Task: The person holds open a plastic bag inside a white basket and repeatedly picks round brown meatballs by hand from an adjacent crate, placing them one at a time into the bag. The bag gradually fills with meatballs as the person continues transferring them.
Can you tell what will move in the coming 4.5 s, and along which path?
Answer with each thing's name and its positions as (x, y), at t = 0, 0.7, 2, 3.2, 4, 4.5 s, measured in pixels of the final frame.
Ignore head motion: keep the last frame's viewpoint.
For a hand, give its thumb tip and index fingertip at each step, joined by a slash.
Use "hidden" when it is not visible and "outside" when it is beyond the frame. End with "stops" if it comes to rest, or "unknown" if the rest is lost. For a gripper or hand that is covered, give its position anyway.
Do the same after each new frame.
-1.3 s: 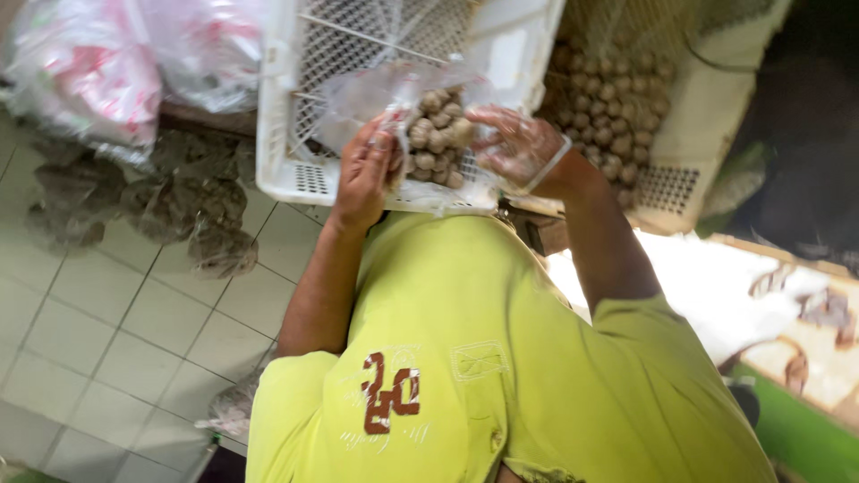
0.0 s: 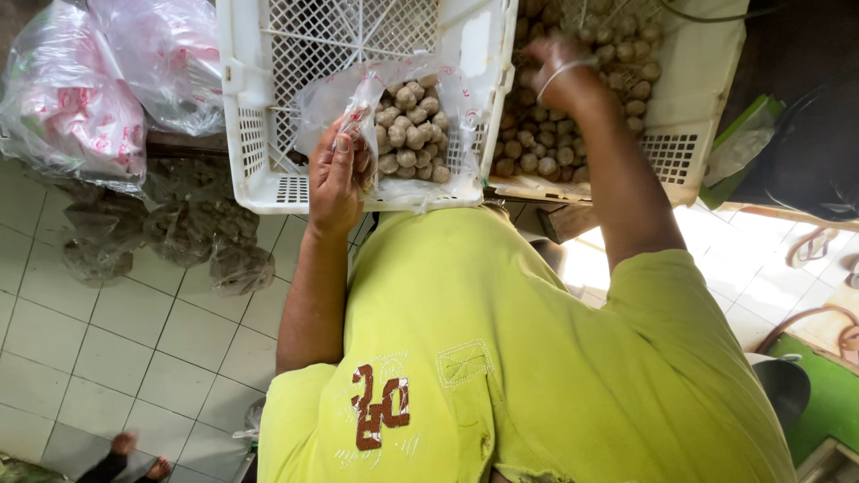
clear plastic bag of meatballs: (396, 127) (394, 127) (378, 125) (393, 131) stops
left hand: (344, 140)/(359, 115) (348, 140)/(360, 113) (349, 138)/(366, 110) (336, 140)/(352, 114) (321, 142)/(336, 116) (339, 140)/(356, 117)
right hand: (521, 69)/(523, 46) (481, 133)/(463, 95) (416, 132)/(394, 119) (538, 79)/(539, 64) (523, 61)/(527, 50) (471, 163)/(454, 129)

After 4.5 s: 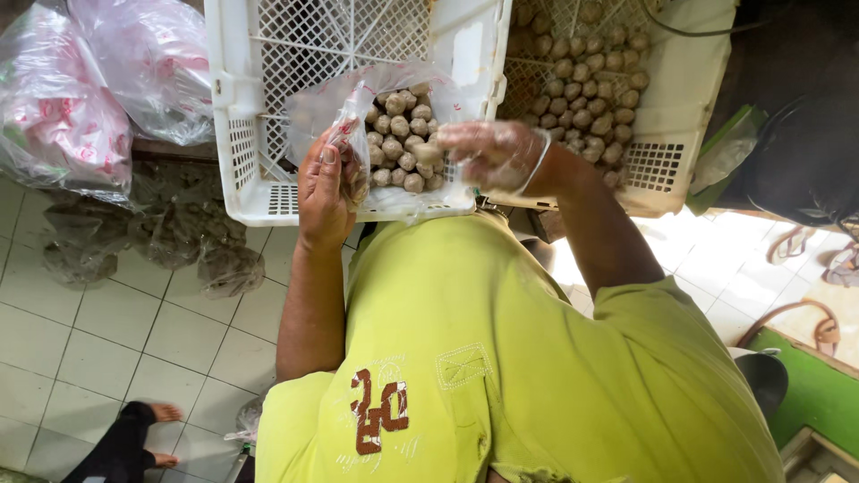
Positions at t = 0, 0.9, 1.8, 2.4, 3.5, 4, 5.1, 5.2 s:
left hand: (331, 150)/(348, 126) (338, 149)/(355, 120) (335, 148)/(352, 123) (333, 147)/(351, 122) (334, 144)/(351, 118) (330, 147)/(345, 122) (361, 139)/(377, 113) (362, 139)/(378, 113)
right hand: (464, 173)/(447, 139) (489, 148)/(471, 118) (497, 155)/(489, 140) (532, 31)/(533, 19) (410, 170)/(397, 142) (512, 11)/(509, 0) (617, 41)/(606, 49) (617, 52)/(607, 58)

